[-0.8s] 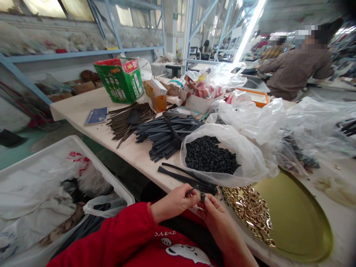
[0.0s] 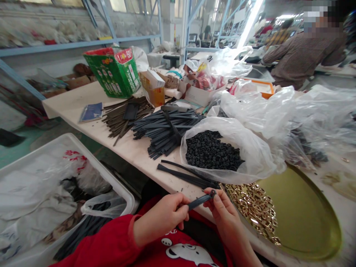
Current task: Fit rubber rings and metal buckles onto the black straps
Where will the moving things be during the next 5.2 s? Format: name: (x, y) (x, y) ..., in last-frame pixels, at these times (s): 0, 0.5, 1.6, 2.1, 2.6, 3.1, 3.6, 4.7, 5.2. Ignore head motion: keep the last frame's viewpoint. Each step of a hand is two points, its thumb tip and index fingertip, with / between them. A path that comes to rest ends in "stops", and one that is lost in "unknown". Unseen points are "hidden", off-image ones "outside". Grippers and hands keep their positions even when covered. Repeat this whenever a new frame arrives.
black rubber ring: (212, 194) (204, 194) (200, 197) (196, 205) (196, 204) hidden hidden hidden hidden
gold metal buckle: hidden hidden hidden hidden hidden hidden (241, 189) (207, 194) (201, 201)
left hand: (187, 209)/(192, 212) (190, 213)/(198, 209) (189, 200)/(189, 208) (191, 207)/(188, 218) (197, 209)/(200, 195) (196, 205)/(194, 212) (194, 208)/(195, 216) (200, 203)/(203, 208) (202, 205)/(197, 207)
right hand: (214, 195)/(208, 194) (207, 195)/(203, 200) (202, 197)/(201, 201) (197, 207)/(197, 203) (201, 207)/(196, 203) (235, 192)/(231, 190) (239, 190)/(237, 191) (210, 195)/(205, 192) (205, 201)/(199, 202)

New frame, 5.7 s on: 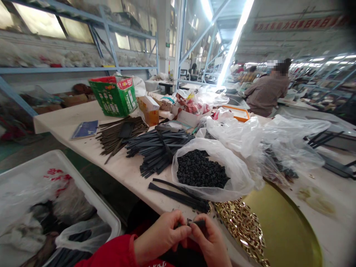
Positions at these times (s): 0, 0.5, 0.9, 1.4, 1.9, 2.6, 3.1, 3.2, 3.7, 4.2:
black strap: (196, 224) (188, 203) (186, 200) (182, 201) (183, 214) (187, 221) (185, 221) (184, 220) (182, 217) (178, 227)
gold metal buckle: (188, 222) (187, 214) (187, 207) (186, 199) hidden hidden hidden hidden (183, 216) (187, 227)
black rubber ring: hidden hidden (204, 176) (192, 200) (191, 210) (191, 221) (194, 219) (192, 217) (187, 216) (186, 234)
left hand: (191, 228)/(186, 230) (187, 208)/(188, 211) (184, 203)/(183, 208) (183, 201)/(186, 207) (186, 217)/(190, 222) (186, 224)/(190, 231) (190, 223)/(194, 231) (190, 221)/(194, 226) (183, 221)/(186, 212) (187, 232)/(181, 227)
right hand: (191, 224)/(191, 228) (205, 179)/(203, 181) (202, 178)/(203, 179) (192, 200)/(194, 204) (192, 211)/(194, 214) (192, 221)/(188, 220) (194, 216)/(186, 216) (193, 216)/(186, 215) (193, 217)/(188, 215) (187, 234)/(188, 233)

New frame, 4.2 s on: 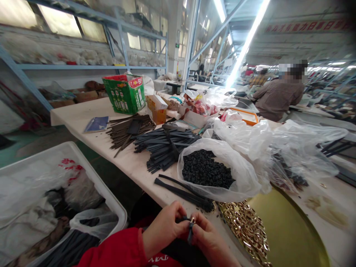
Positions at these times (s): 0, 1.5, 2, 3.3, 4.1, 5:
black strap: (184, 220) (191, 230) (192, 228) (184, 185) stops
black strap: hidden hidden hidden (160, 161) (147, 141) (190, 186)
gold metal buckle: (192, 220) (198, 224) (200, 223) hidden hidden hidden
black rubber ring: hidden hidden hidden hidden (210, 177) (194, 187)
left hand: (192, 224)/(186, 220) (192, 233)/(189, 232) (190, 230)/(191, 231) (177, 166)/(175, 166) (147, 137)/(146, 135) (191, 187)/(191, 193)
right hand: (192, 226)/(192, 226) (195, 226)/(189, 221) (198, 225)/(191, 217) (199, 198)/(198, 190) (208, 179)/(207, 174) (196, 187)/(195, 190)

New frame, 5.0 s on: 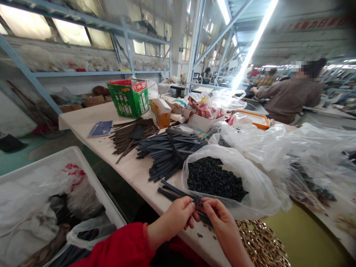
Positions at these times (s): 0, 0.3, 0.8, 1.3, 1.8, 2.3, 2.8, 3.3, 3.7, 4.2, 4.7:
black strap: (196, 202) (183, 233) (184, 238) (196, 226) (203, 237) (210, 231) (206, 234) (214, 228) (201, 210) (200, 217) (203, 236)
black rubber ring: (202, 203) (201, 214) (204, 218) (200, 226) (204, 237) (204, 232) hidden hidden hidden hidden hidden
gold metal buckle: hidden hidden hidden hidden hidden hidden (262, 216) (217, 233) (207, 222) (212, 217) (196, 232)
left hand: (198, 205)/(198, 211) (197, 221)/(202, 222) (197, 225)/(201, 227) (196, 229)/(196, 238) (196, 241)/(200, 244) (205, 235)/(206, 230) (200, 241)/(199, 247) (213, 237)/(216, 236) (206, 219)/(204, 221) (199, 222)/(200, 230) (198, 238)/(197, 239)
right hand: (204, 204)/(203, 206) (201, 215)/(199, 209) (204, 221)/(206, 224) (202, 227)/(204, 231) (204, 236)/(205, 233) (217, 239)/(214, 236) (269, 221)/(257, 214) (219, 234)/(211, 215) (203, 230)/(202, 206) (215, 220)/(214, 213) (200, 236)/(197, 234)

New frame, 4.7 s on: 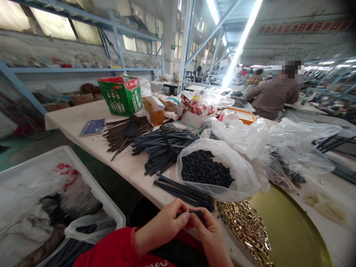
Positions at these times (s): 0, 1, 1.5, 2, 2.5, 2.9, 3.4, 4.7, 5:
black strap: (195, 214) (196, 222) (192, 203) (194, 198) (190, 204) (189, 206) (184, 201) (180, 202) (181, 213)
gold metal buckle: (189, 211) (187, 220) (188, 215) (189, 210) (190, 204) hidden hidden hidden hidden
black rubber ring: hidden hidden hidden (213, 176) (200, 203) (194, 206) (189, 200) (193, 206) (190, 211)
left hand: (190, 216)/(189, 217) (194, 228)/(185, 228) (192, 205)/(191, 209) (192, 195)/(190, 200) (195, 207)/(196, 208) (188, 209)/(189, 209) (184, 204)/(186, 206) (188, 204)/(187, 210) (184, 212)/(185, 221)
right hand: (192, 213)/(190, 214) (189, 221)/(192, 225) (211, 179)/(209, 183) (212, 177)/(212, 177) (195, 205)/(197, 200) (192, 211)/(191, 202) (187, 204)/(189, 204) (195, 207)/(192, 209) (194, 210)/(193, 215)

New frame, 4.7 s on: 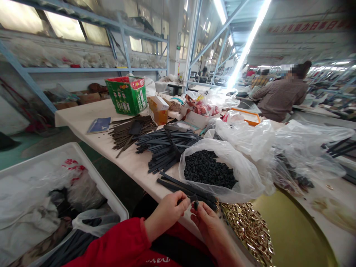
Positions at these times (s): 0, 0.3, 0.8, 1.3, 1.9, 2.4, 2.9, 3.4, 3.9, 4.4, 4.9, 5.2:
black strap: (183, 200) (184, 210) (187, 211) (184, 213) (183, 214) (194, 228) (196, 233) (194, 240) (195, 240) (194, 241) (194, 237) (196, 240)
gold metal buckle: hidden hidden (192, 211) (187, 212) (195, 214) (201, 224) (207, 234) hidden hidden hidden hidden hidden
black rubber ring: (195, 205) (192, 210) (195, 210) (192, 214) (191, 214) (190, 229) (191, 234) (190, 240) (190, 238) (190, 240) (190, 235) (192, 238)
left hand: (190, 202)/(190, 208) (187, 210)/(188, 218) (189, 215)/(196, 213) (188, 213)/(185, 209) (188, 218)/(188, 215) (188, 233)/(194, 229) (191, 240)/(188, 250) (190, 242)/(186, 257) (190, 242)/(188, 257) (188, 242)/(189, 258) (189, 237)/(188, 249) (191, 241)/(191, 250)
right hand: (198, 205)/(194, 207) (197, 208)/(196, 213) (197, 207)/(195, 206) (199, 212)/(192, 211) (195, 207)/(202, 217) (195, 225)/(196, 228) (197, 229)/(193, 229) (194, 238)/(190, 238) (195, 236)/(188, 227) (196, 240)/(194, 242) (196, 238)/(193, 237) (198, 237)/(196, 241)

